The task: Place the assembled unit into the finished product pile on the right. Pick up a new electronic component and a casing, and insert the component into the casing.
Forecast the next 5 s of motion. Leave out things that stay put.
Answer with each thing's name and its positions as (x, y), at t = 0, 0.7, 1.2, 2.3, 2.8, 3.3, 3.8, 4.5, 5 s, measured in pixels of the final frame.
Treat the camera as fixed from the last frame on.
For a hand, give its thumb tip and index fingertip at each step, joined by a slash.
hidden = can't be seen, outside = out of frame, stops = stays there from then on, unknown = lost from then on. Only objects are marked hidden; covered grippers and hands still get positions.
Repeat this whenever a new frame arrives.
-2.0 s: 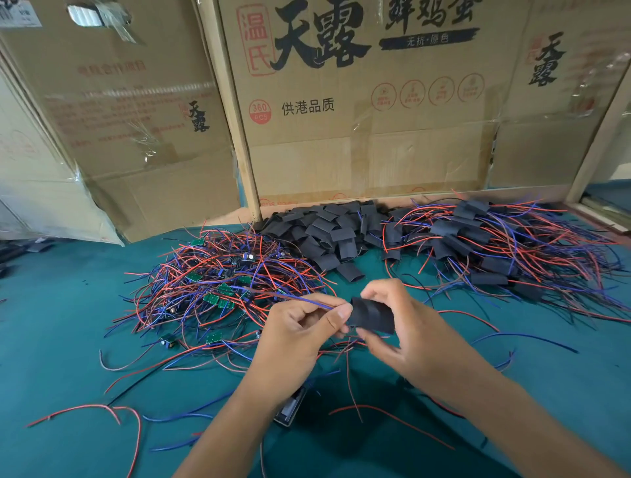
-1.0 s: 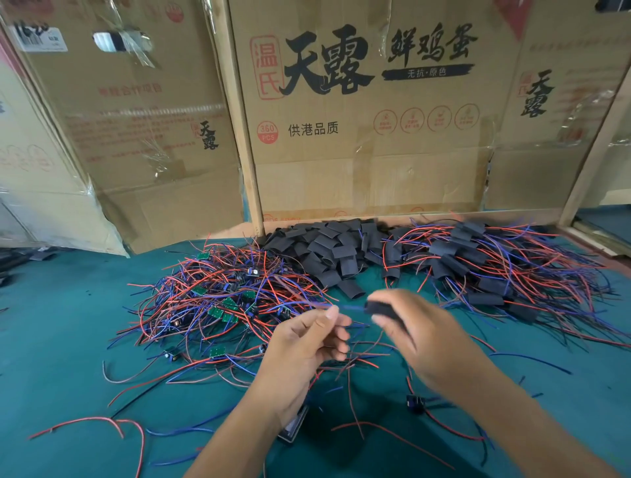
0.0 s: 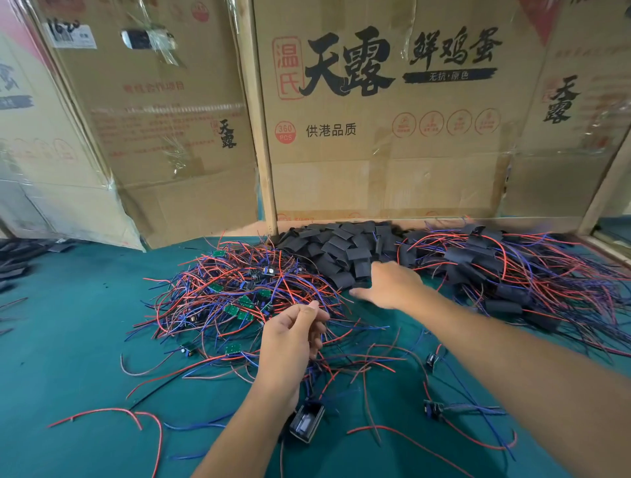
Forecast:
black sleeve casing: (361, 288) (363, 346) (379, 339) (395, 339) (374, 342) (320, 395) (323, 396) (392, 330) (401, 326)
small circuit board with wires: hidden hidden hidden (201, 203) (236, 254) (235, 262) (253, 263) (353, 296) (368, 305)
left hand: (313, 304)/(329, 322) (358, 328)/(349, 348) (319, 306)/(314, 304) (193, 200)/(200, 207) (233, 249)/(242, 275) (232, 258)/(241, 276) (250, 260)/(259, 273) (360, 298)/(351, 304) (380, 311)/(362, 319)
right hand: (350, 289)/(380, 283) (355, 355)/(368, 338) (359, 351)/(371, 324) (371, 341)/(376, 316) (353, 361)/(368, 333) (306, 408)/(320, 394) (300, 411)/(322, 389) (361, 335)/(378, 318) (367, 331)/(385, 312)

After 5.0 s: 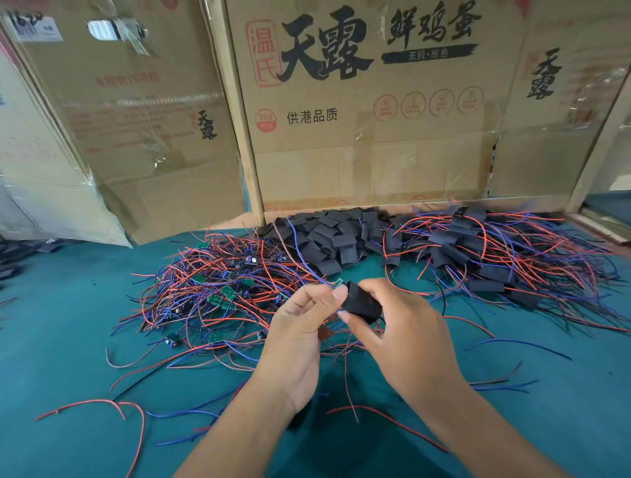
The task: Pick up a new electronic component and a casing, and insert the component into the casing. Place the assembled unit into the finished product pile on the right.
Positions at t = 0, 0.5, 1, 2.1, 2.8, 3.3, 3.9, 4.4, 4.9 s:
black sleeve casing: (361, 303) (361, 302) (354, 306) (461, 168) hidden hidden hidden hidden hidden
small circuit board with wires: (339, 287) (342, 298) (341, 301) (453, 169) hidden hidden hidden hidden hidden
black sleeve casing: hidden hidden hidden hidden hidden (400, 229) (345, 263) (361, 305) (372, 311)
left hand: (351, 292)/(334, 301) (346, 298)/(338, 299) (340, 290)/(344, 304) (328, 295)/(321, 318) (310, 306)/(300, 325) (314, 300)/(304, 322) (339, 303)/(317, 278) (364, 326)/(368, 297) (266, 315)/(266, 317)
right hand: (343, 314)/(360, 294) (345, 316)/(359, 291) (351, 317)/(355, 301) (463, 170)/(468, 168) (386, 245)/(399, 229) (397, 232)/(404, 229) (337, 263)/(337, 250) (353, 324)/(362, 300) (367, 304)/(362, 305)

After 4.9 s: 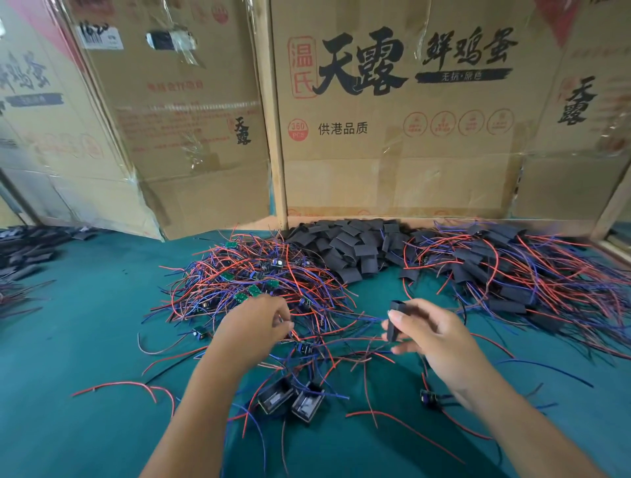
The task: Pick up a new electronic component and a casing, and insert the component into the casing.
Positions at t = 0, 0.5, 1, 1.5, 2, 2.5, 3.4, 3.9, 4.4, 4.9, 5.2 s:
black sleeve casing: (396, 321) (395, 324) (408, 300) (453, 291) (375, 345) (400, 337) (405, 336) (415, 307) (403, 324) (392, 332) (383, 350)
small circuit board with wires: hidden hidden (308, 301) (316, 287) (330, 298) (324, 310) (327, 318) (329, 318) (325, 311) (349, 326) (358, 340)
left hand: (291, 317)/(291, 318) (297, 337)/(306, 321) (321, 300)/(317, 296) (321, 289)/(331, 280) (341, 293)/(350, 292) (348, 308)/(343, 310) (346, 312)/(345, 319) (346, 313)/(345, 321) (341, 305)/(340, 314) (363, 326)/(363, 327) (368, 357)/(382, 314)
right hand: (391, 314)/(386, 315) (391, 317)/(386, 316) (401, 307)/(401, 304) (442, 303)/(442, 282) (364, 357)/(366, 330) (387, 349)/(388, 326) (393, 346)/(392, 325) (412, 321)/(404, 291) (403, 338)/(388, 307) (383, 347)/(379, 319) (371, 366)/(365, 336)

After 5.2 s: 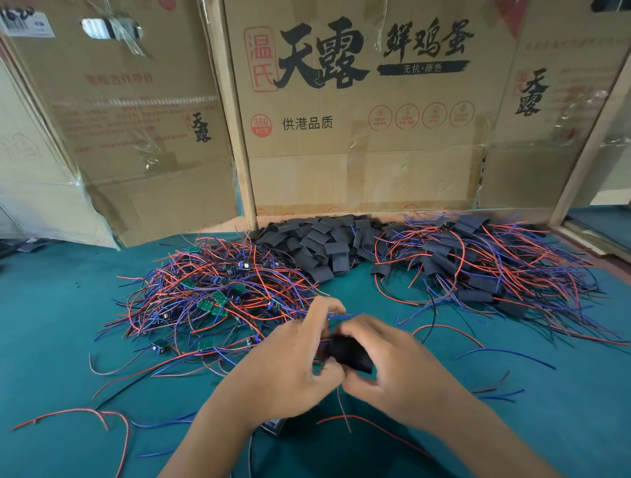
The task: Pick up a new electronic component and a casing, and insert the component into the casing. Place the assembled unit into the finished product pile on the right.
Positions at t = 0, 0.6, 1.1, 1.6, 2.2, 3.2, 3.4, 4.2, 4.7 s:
black sleeve casing: (351, 352) (382, 332) (360, 343) (359, 341) (364, 339) (361, 336) (358, 340) (373, 325) hidden
small circuit board with wires: (324, 343) (319, 325) (336, 340) (338, 341) (345, 338) (345, 336) (343, 339) (357, 322) hidden
left hand: (335, 360)/(348, 315) (319, 339)/(317, 335) (341, 354)/(333, 341) (330, 339)/(325, 350) (325, 338)/(327, 350) (326, 339)/(323, 348) (326, 337)/(323, 348) (323, 325)/(322, 332) (268, 297)/(264, 299)
right hand: (338, 370)/(332, 338) (366, 341)/(365, 319) (348, 357)/(341, 327) (346, 357)/(338, 326) (348, 351)/(338, 314) (355, 342)/(353, 330) (349, 346)/(346, 330) (360, 327)/(359, 319) (472, 219)/(466, 215)

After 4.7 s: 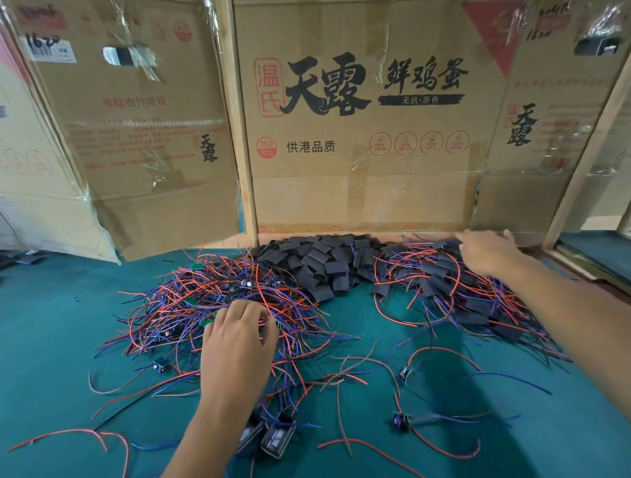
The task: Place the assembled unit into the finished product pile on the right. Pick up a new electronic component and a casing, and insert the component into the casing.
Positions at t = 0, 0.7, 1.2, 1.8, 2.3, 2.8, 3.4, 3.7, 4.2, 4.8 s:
black sleeve casing: (381, 290) (379, 291) (389, 297) (399, 304) stops
black sleeve casing: hidden hidden hidden hidden hidden (320, 325) (389, 323) (380, 326) (376, 320) (344, 358)
small circuit board with wires: hidden hidden hidden hidden hidden hidden hidden hidden (259, 267) (230, 282)
left hand: (271, 317)/(267, 319) (260, 317)/(259, 326) (259, 314)/(258, 327) (259, 315)/(256, 335) (257, 316)/(254, 336) (325, 342)/(323, 301) (277, 325)/(286, 318) (281, 319)/(286, 302) (264, 265)/(263, 268) (233, 280)/(233, 289)
right hand: (468, 243)/(462, 238) (379, 298)/(389, 287) (413, 293)/(412, 293) (367, 275)/(373, 274) (381, 263)/(377, 261) (326, 328)/(328, 342) (375, 333)/(387, 326) (369, 338)/(375, 318) (366, 333)/(369, 313) (336, 376)/(336, 348)

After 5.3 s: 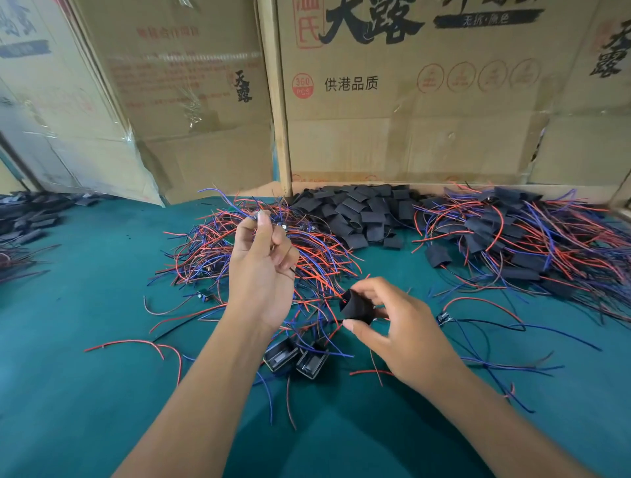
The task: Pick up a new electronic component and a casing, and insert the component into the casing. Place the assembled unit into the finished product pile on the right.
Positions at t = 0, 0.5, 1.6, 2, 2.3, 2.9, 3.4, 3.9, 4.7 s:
black sleeve casing: (357, 306) (362, 299) (387, 278) (380, 282) (379, 285) (382, 284) (509, 142) hidden hidden
small circuit board with wires: (270, 221) (329, 244) (365, 273) (362, 279) (362, 281) (371, 280) (502, 143) hidden hidden
black sleeve casing: (392, 242) (392, 242) (392, 242) (392, 242) (392, 242) (392, 242) (392, 242) (390, 237) (370, 293)
left hand: (265, 214)/(267, 226) (335, 242)/(334, 241) (369, 271)/(358, 281) (370, 279)/(355, 287) (371, 285)/(358, 290) (386, 287)/(368, 295) (401, 305)/(393, 293) (383, 341)/(367, 333) (377, 304)/(371, 281)
right hand: (347, 323)/(350, 299) (349, 313)/(357, 283) (379, 290)/(380, 258) (375, 295)/(376, 262) (375, 296)/(372, 264) (392, 299)/(379, 270) (527, 153)/(518, 141) (392, 230)/(396, 226) (369, 292)/(370, 295)

